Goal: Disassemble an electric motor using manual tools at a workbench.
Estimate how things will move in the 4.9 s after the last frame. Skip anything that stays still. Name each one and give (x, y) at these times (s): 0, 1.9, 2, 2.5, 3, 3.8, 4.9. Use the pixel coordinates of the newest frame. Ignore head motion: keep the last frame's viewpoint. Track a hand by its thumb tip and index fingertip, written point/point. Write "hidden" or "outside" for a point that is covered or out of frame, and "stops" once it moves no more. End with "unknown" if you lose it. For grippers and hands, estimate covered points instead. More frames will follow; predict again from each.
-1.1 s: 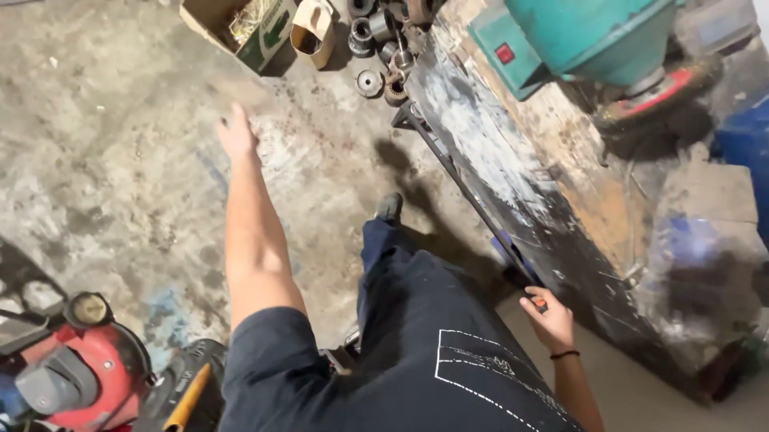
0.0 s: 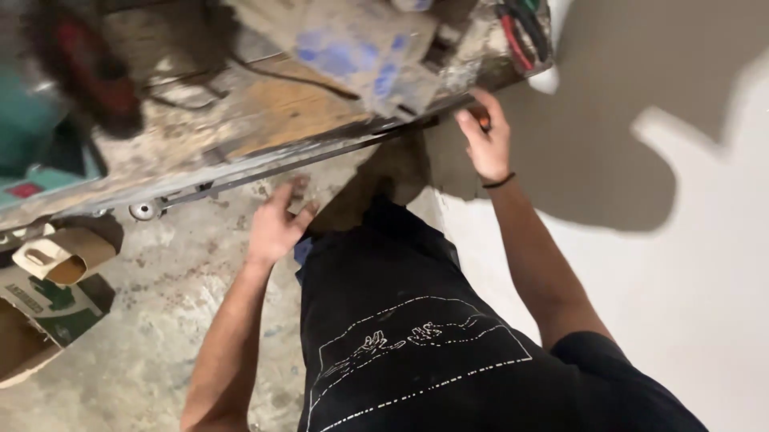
black and orange screwdriver: (481, 119) (448, 18) (453, 22) (473, 73) (515, 105) (481, 105) (495, 90)
dusty blue and grey pump motor: (348, 46) (332, 68) (338, 71) (355, 68) (358, 39) (352, 45) (340, 37)
left hand: (316, 206)/(302, 178) (317, 93)/(279, 50) (329, 100)/(283, 56) (410, 133)/(381, 94) (423, 120)/(403, 76) (422, 124)/(395, 85) (430, 25)/outside
right hand: (458, 119)/(468, 98) (408, 23)/(413, 23) (413, 31)/(431, 29) (453, 66)/(452, 56) (573, 74)/(541, 84) (514, 115)/(501, 107) (532, 87)/(502, 91)

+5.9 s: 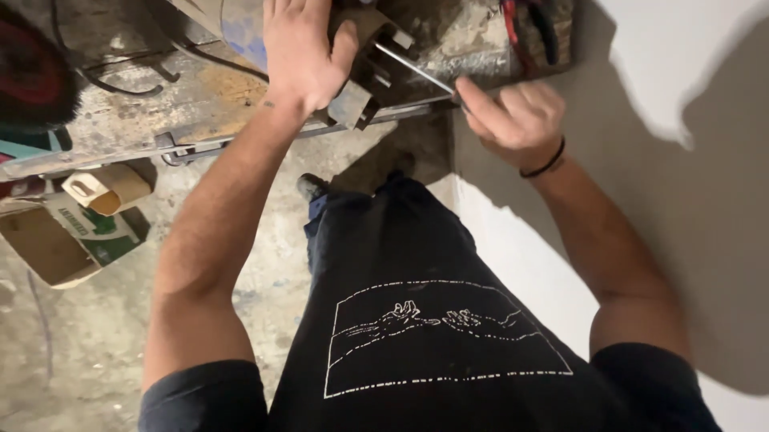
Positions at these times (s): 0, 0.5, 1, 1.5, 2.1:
black and orange screwdriver: (449, 91) (450, 95) (430, 83) (433, 98) (445, 101)
dusty blue and grey pump motor: (262, 29) (281, 9) outside (281, 0) (275, 6)
left hand: (349, 27)/(333, 1) (358, 7)/outside (356, 8)/outside (354, 18)/outside (348, 22)/outside
right hand: (470, 103)/(464, 79) (464, 112)/(447, 83) (453, 117)/(441, 86) (451, 105)/(431, 97) (461, 116)/(456, 80)

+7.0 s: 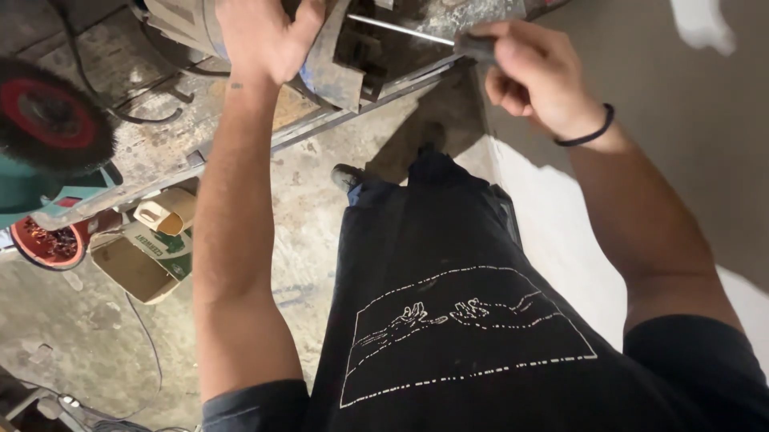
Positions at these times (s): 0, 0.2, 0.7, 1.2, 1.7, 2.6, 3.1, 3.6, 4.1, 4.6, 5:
black and orange screwdriver: (449, 42) (452, 50) (463, 54) (451, 51) (454, 57) (468, 56) (458, 64) (469, 67) (462, 60) (467, 66) (557, 51)
dusty blue and grey pump motor: (258, 26) (261, 24) (267, 27) (263, 31) (249, 23) (244, 6) (244, 6) (244, 6) (244, 6) (241, 10) (262, 26)
left hand: (316, 3)/outside outside (313, 1)/outside (308, 1)/outside (312, 4)/outside (380, 48)/(387, 7) (418, 51)/(409, 49) (438, 61)/(448, 20) (390, 41)/(398, 13) (345, 29)/(344, 22) (451, 36)/(451, 21)
right hand: (503, 57)/(477, 36) (478, 80)/(476, 40) (486, 80)/(500, 44) (477, 76)/(492, 28) (486, 86)/(505, 44) (506, 67)/(513, 44) (507, 96)/(505, 55) (498, 91)/(498, 66) (510, 77)/(499, 56) (506, 91)/(508, 64) (589, 84)/(592, 63)

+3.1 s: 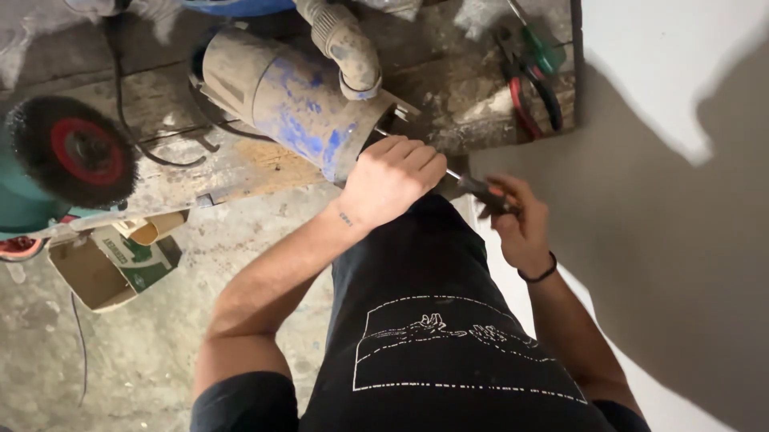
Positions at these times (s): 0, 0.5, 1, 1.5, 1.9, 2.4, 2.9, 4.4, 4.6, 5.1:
black and orange screwdriver: (461, 180) (469, 184) (464, 174) (467, 179) (540, 180) (558, 212) (561, 222) (417, 218) stops
dusty blue and grey pump motor: (294, 106) (294, 106) (294, 106) (288, 97) (299, 105) (299, 105) (299, 105) (315, 135) stops
left hand: (433, 174)/(427, 172) (447, 184)/(461, 158) (411, 161)/(423, 143) (374, 135)/(374, 129) (459, 157)/(461, 146) (496, 97)/(493, 87) (480, 138)/(489, 112) (382, 182)/(377, 140) (375, 176)/(372, 146) (374, 174)/(378, 147)
right hand: (497, 217)/(499, 181) (490, 207)/(493, 192) (501, 198)/(494, 177) (496, 205)/(501, 186) (562, 213)/(566, 195) (584, 235)/(580, 221) (581, 238)/(574, 223) (438, 232)/(424, 220) stops

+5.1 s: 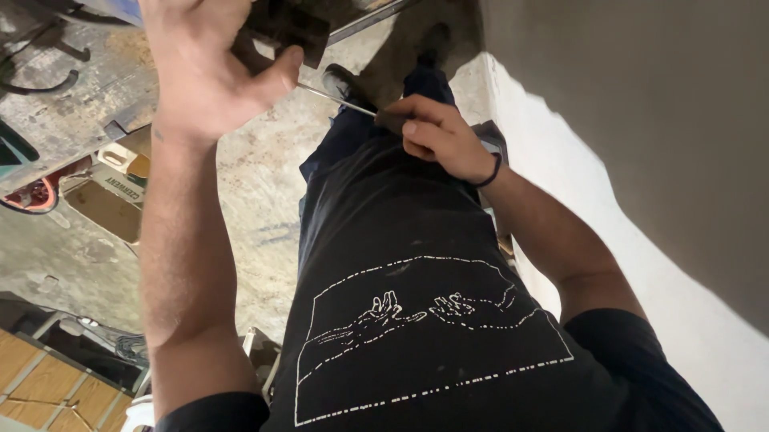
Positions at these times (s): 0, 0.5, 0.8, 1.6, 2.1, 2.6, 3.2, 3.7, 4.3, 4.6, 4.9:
black and orange screwdriver: (374, 115) (367, 112) (366, 113) (357, 114) (343, 105) (337, 96) (362, 117) (351, 125) (358, 127) (350, 112) (368, 128)
dusty blue and grey pump motor: (186, 12) (187, 13) (187, 15) outside outside outside outside outside outside outside outside
left hand: (275, 62)/(260, 14) (277, 61)/(261, 11) (279, 61)/(262, 12) (262, 69)/outside (264, 60)/outside (263, 57)/outside (266, 58)/outside (261, 63)/outside (261, 63)/outside (257, 64)/outside (252, 63)/outside
right hand: (408, 126)/(387, 117) (392, 135)/(381, 106) (390, 139)/(381, 105) (372, 128)/(352, 101) (373, 131)/(351, 107) (362, 119)/(343, 95) (378, 131)/(362, 109) (364, 127)/(349, 131) (380, 124)/(361, 124) (365, 139)/(358, 103) (390, 124)/(370, 124)

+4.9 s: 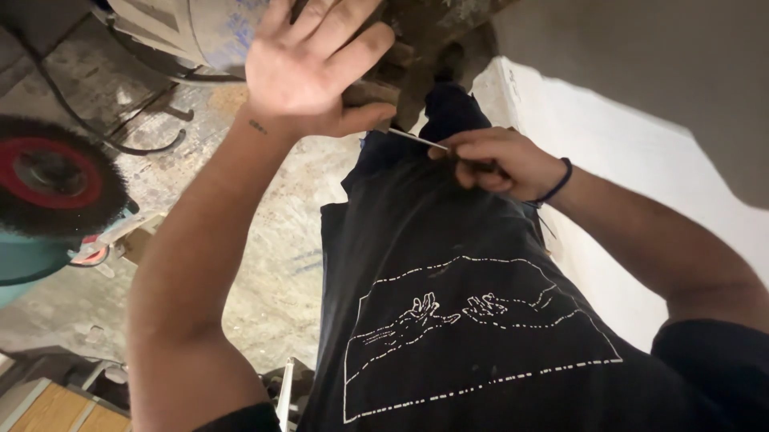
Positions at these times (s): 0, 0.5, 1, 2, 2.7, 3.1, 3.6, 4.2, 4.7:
black and orange screwdriver: (447, 149) (450, 141) (453, 140) (445, 151) (435, 150) (431, 153) (424, 151) (443, 152) (447, 152)
dusty blue and grey pump motor: (244, 26) (241, 42) (244, 48) (256, 33) (283, 77) (296, 100) stops
right hand: (471, 142)/(447, 145) (478, 135)/(455, 131) (473, 146)/(459, 128) (465, 167)/(452, 141) (449, 166)/(442, 149) (437, 165)/(440, 147) (435, 167)/(438, 149) (478, 172)/(482, 157) (501, 174)/(496, 153)

